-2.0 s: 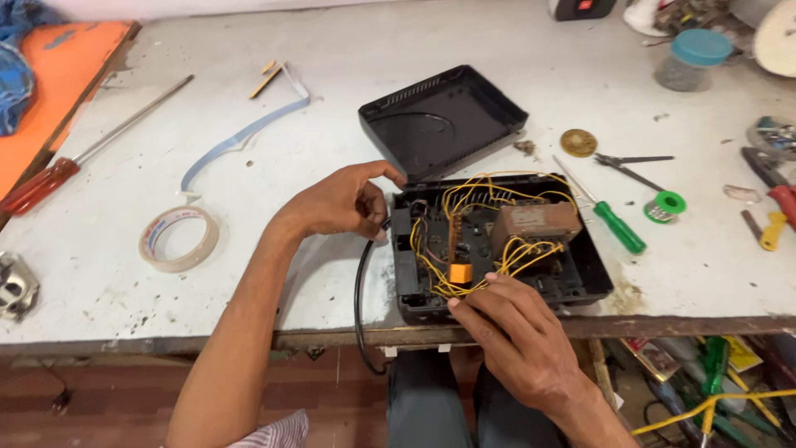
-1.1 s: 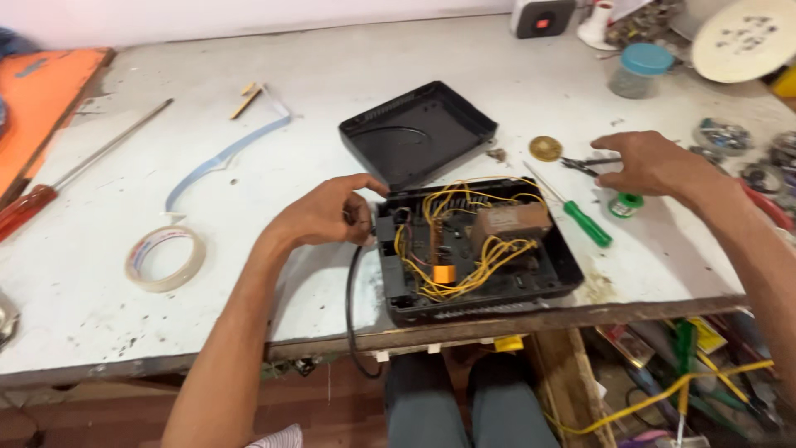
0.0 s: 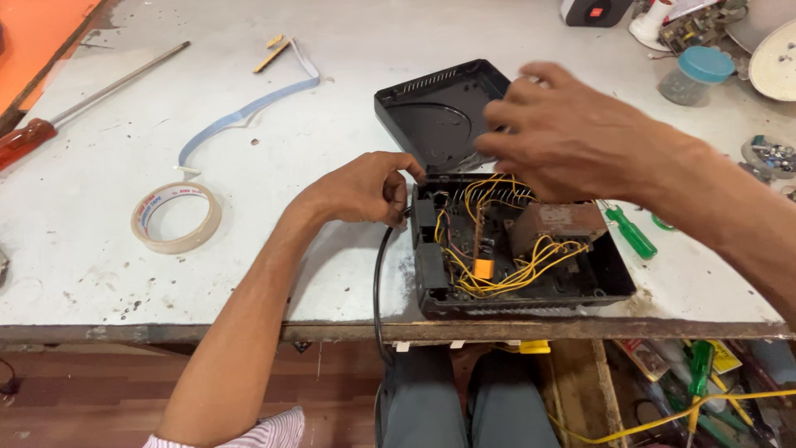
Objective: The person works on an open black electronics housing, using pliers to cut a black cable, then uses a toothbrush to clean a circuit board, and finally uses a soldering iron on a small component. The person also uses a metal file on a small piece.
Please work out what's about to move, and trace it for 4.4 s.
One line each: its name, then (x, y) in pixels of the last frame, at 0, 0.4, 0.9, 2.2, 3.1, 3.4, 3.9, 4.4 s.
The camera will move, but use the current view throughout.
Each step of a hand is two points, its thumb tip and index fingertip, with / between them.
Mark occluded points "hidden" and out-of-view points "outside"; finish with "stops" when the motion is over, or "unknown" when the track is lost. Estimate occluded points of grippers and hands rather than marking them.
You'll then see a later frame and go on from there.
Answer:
left hand: (390, 218)/(419, 187) (387, 215)/(414, 189) (387, 222)/(408, 190) (382, 220)/(408, 190) (389, 222)/(405, 197) (401, 216)/(411, 195) (405, 228)/(397, 220) (405, 228)/(392, 229)
right hand: (495, 173)/(489, 144) (460, 186)/(468, 169) (460, 209)/(464, 173) (434, 186)/(465, 173) (464, 202)/(477, 162) (462, 207)/(476, 173) (468, 206)/(478, 170) (462, 201)/(466, 166)

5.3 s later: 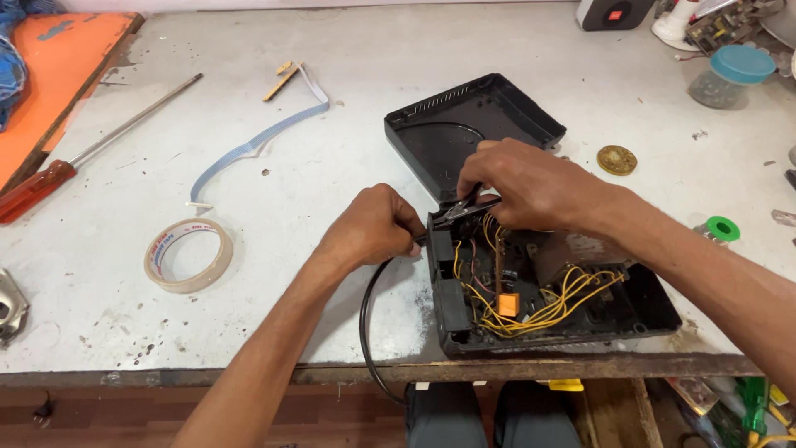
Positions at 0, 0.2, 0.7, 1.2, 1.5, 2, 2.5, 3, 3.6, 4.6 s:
left hand: (413, 251)/(419, 235) (418, 254)/(417, 238) (410, 247)/(412, 237) (403, 245)/(406, 241) (404, 242)/(404, 240) (401, 244)/(398, 243) (400, 248)/(400, 242) (399, 249)/(399, 241) (396, 251)/(397, 241) (397, 247)/(399, 233)
right hand: (496, 209)/(465, 191) (504, 202)/(464, 181) (456, 216)/(479, 200) (435, 226)/(463, 208) (432, 224)/(464, 204) (430, 215)/(457, 198) (426, 204)/(451, 202) (458, 222)/(454, 211) (442, 216)/(446, 214) (339, 232)/(367, 202)

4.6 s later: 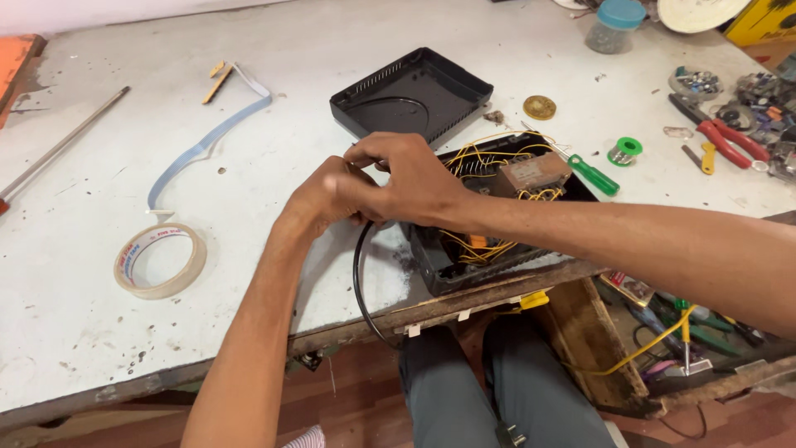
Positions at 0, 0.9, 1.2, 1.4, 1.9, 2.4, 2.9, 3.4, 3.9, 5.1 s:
black wire cutter pliers: hidden hidden hidden hidden (392, 150) (403, 153) (415, 155) (421, 158) (427, 160) (466, 109)
left hand: (379, 207)/(378, 195) (382, 212)/(380, 201) (380, 210)/(381, 200) (378, 208)/(380, 199) (375, 207)/(376, 201) (380, 212)/(386, 206) (382, 212)/(388, 207) (379, 209)/(387, 203) (397, 221)/(390, 200) (401, 219)/(392, 217)
right hand: (335, 183)/(350, 161) (385, 76)/(363, 137) (383, 70)/(370, 142) (372, 75)/(379, 150) (393, 70)/(368, 140) (382, 85)/(396, 153) (400, 104)/(372, 147) (380, 121)/(401, 165) (398, 93)/(395, 157) (502, 15)/(415, 78)

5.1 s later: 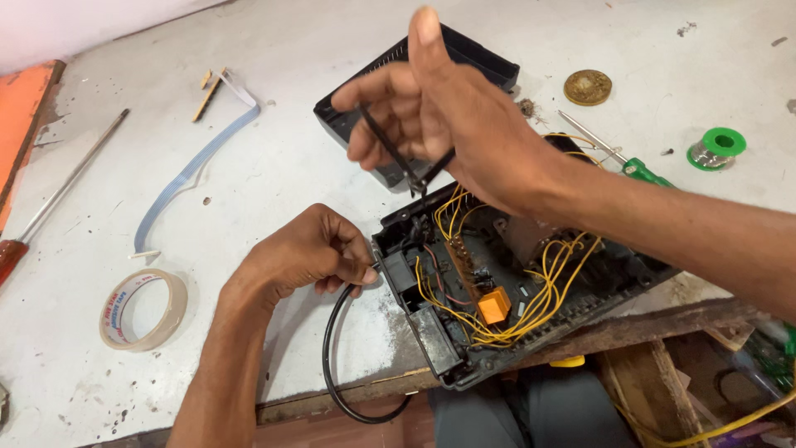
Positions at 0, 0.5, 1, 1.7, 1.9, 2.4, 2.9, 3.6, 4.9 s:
black wire cutter pliers: (410, 164) (376, 214) (366, 231) hidden hidden hidden hidden hidden (344, 249)
left hand: (377, 277)/(365, 277) (374, 283)/(361, 278) (373, 282)/(358, 270) (370, 284)/(357, 273) (371, 285)/(355, 276) (367, 285)/(345, 265) (361, 288)/(345, 281) (360, 269)/(356, 268) (358, 292)/(356, 257)
right hand: (428, 15)/(345, 113) (364, 126)/(324, 175) (349, 176)/(314, 208) (310, 180)/(361, 230) (288, 184)/(360, 231) (266, 163)/(332, 230) (273, 126)/(320, 220) (212, 195)/(311, 241) (286, 209)/(301, 218)

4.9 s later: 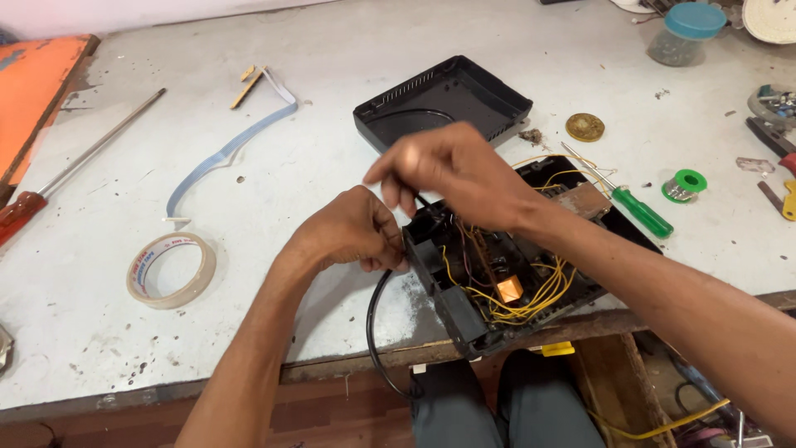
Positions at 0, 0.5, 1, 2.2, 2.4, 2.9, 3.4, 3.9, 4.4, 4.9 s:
black wire cutter pliers: (428, 205) (421, 217) (415, 230) hidden hidden (637, 192) (637, 192) (637, 192) (637, 192) (644, 173)
black power cable: (369, 333) (368, 331) (372, 329) (369, 323) (368, 327) (367, 325) (362, 324) (357, 322) (365, 320) (370, 320)
small black cable piece: hidden hidden hidden hidden hidden hidden (415, 216) (422, 202) (426, 185) (417, 185)
left hand: (395, 265)/(398, 233) (389, 259)/(398, 245) (389, 255)/(392, 252) (388, 262)/(384, 257) (382, 257)/(384, 254) (388, 259)/(386, 254) (408, 224)/(407, 204) (418, 206)/(426, 187) (424, 189)/(418, 197) (413, 179)/(411, 192)
right hand: (398, 163)/(378, 184) (392, 220)/(363, 189) (454, 226)/(360, 211) (613, 104)/(632, 126) (558, 132)/(562, 109) (435, 218)/(439, 190) (446, 216)/(417, 200) (430, 200)/(404, 161) (647, 143)/(634, 122) (663, 196)/(650, 177)

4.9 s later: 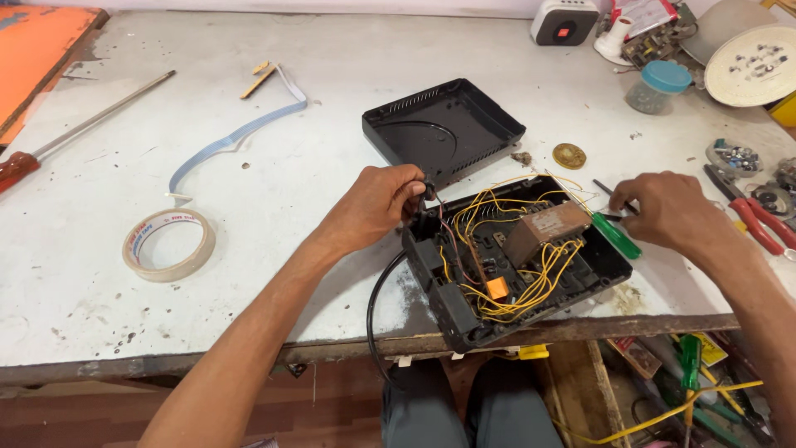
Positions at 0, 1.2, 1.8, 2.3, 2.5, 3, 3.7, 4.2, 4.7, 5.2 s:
black wire cutter pliers: (614, 204) (544, 166) (452, 188) (429, 188) (426, 190) (421, 193) (415, 187) (407, 192) (409, 195) (679, 156)
small black cable piece: (427, 189) (421, 184) (413, 192) hidden hidden hidden hidden hidden hidden (388, 188)
left hand: (425, 183)/(420, 195) (419, 184)/(415, 199) (405, 187)/(408, 200) (405, 184)/(404, 201) (407, 183)/(406, 199) (408, 184)/(409, 196) (407, 181)/(408, 195) (406, 182)/(406, 195) (403, 166)/(402, 185) (381, 196)/(384, 165)
right hand: (626, 226)/(617, 210) (586, 84)/(537, 110) (482, 112)/(460, 115) (465, 111)/(443, 106) (463, 110)/(444, 109) (455, 113)/(447, 127) (491, 91)/(432, 130) (495, 88)/(448, 141) (507, 81)/(453, 136) (734, 70)/(643, 112)

